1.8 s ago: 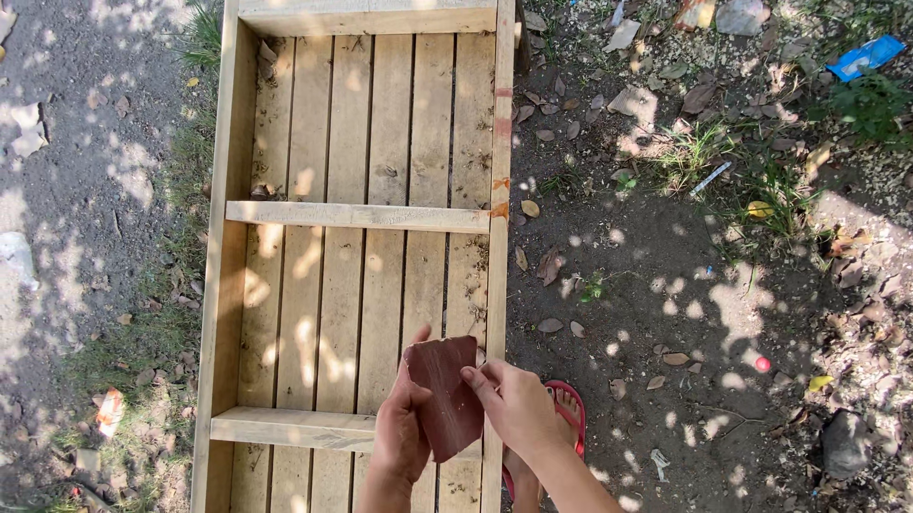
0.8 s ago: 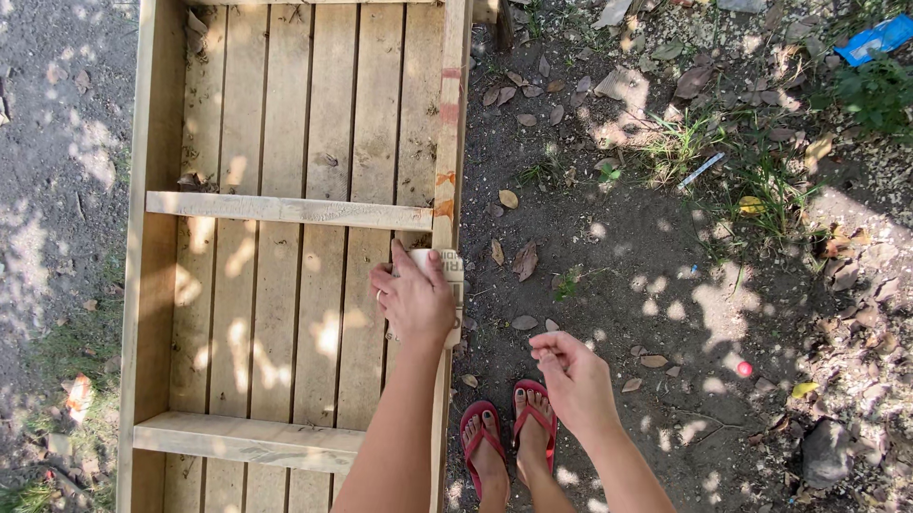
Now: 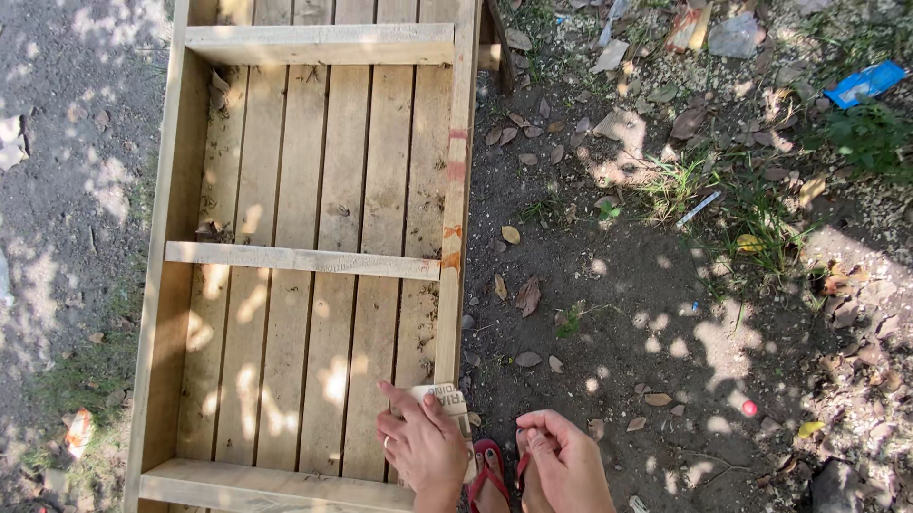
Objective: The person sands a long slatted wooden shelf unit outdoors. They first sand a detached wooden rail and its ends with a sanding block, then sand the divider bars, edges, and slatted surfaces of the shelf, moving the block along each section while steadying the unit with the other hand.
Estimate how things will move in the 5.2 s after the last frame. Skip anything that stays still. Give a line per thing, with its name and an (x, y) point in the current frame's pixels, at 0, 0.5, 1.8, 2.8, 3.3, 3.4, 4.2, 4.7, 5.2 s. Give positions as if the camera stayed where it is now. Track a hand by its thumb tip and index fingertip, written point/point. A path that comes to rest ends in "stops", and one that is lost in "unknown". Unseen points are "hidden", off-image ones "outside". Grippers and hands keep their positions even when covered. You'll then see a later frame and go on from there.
folded sandpaper sheet: (444, 410) (457, 417) (475, 211) (462, 193) (454, 178) (457, 106) (485, 169) (463, 270) (495, 199)
left hand: (426, 384)/(378, 376) (442, 385)/(389, 374) (463, 189)/(426, 152) (476, 196)/(427, 157) (468, 188)/(422, 144) (469, 133)/(427, 90) (475, 183)/(415, 142) (410, 250)/(397, 214) (424, 259)/(413, 222)
right hand: (530, 428)/(520, 423) (539, 405)/(528, 399) (556, 368)/(549, 357) (540, 298)/(532, 293) (542, 309)/(533, 304) (539, 298)/(529, 289) (475, 194)/(514, 155) (435, 285)/(474, 246) (468, 203)/(514, 186)

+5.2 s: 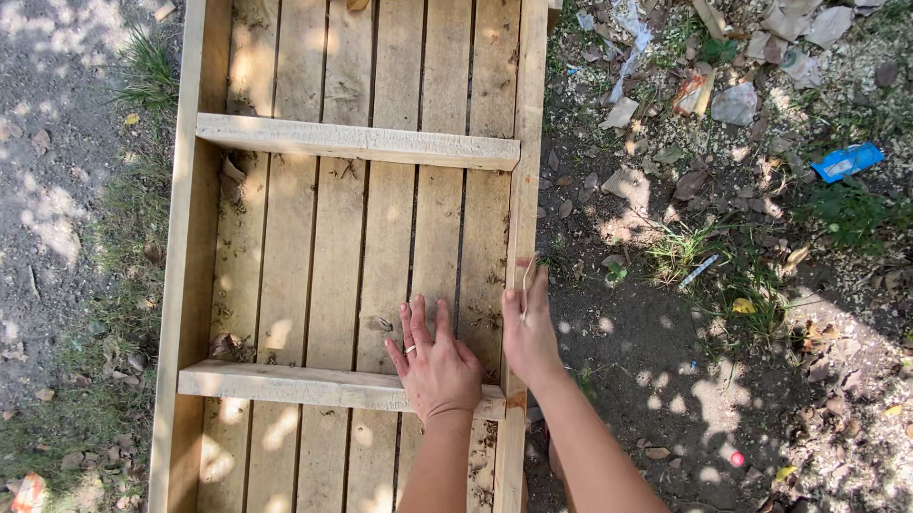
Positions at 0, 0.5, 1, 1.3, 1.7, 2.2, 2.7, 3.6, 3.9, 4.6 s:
folded sandpaper sheet: (529, 285) (535, 265) (531, 210) (517, 391) (537, 272) (527, 250) (522, 237) (524, 230) (522, 406) (517, 365)
right hand: (505, 293)/(546, 268) (512, 279)/(555, 256) (493, 233)/(535, 186) (491, 414)/(517, 354) (506, 294)/(518, 253) (520, 276)/(523, 237) (520, 265)/(522, 226) (528, 250)/(529, 211) (518, 432)/(511, 391) (526, 389)/(515, 347)

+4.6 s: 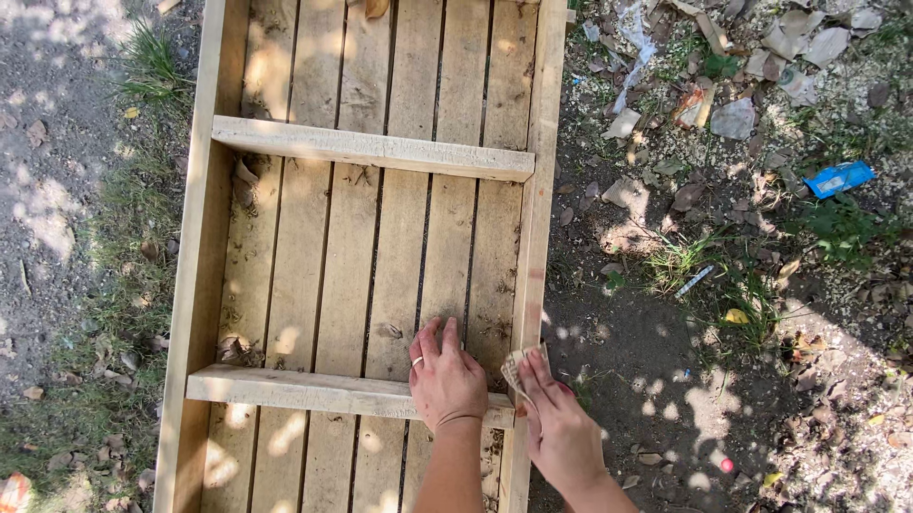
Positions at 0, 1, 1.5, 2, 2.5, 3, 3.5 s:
folded sandpaper sheet: (522, 370) (525, 361) (527, 304) (543, 164) (529, 107) (528, 41) hidden
left hand: (460, 351)/(451, 319) (464, 355)/(454, 319) (464, 360)/(454, 320) (459, 365)/(449, 324) (430, 238)/(422, 197) (450, 169)/(427, 125) (452, 183)/(431, 139)
right hand: (531, 394)/(521, 352) (532, 386)/(524, 343) (529, 339)/(533, 300) (538, 189)/(545, 155) (529, 149)/(531, 102) (529, 73)/(527, 26) (533, 131)/(551, 124)

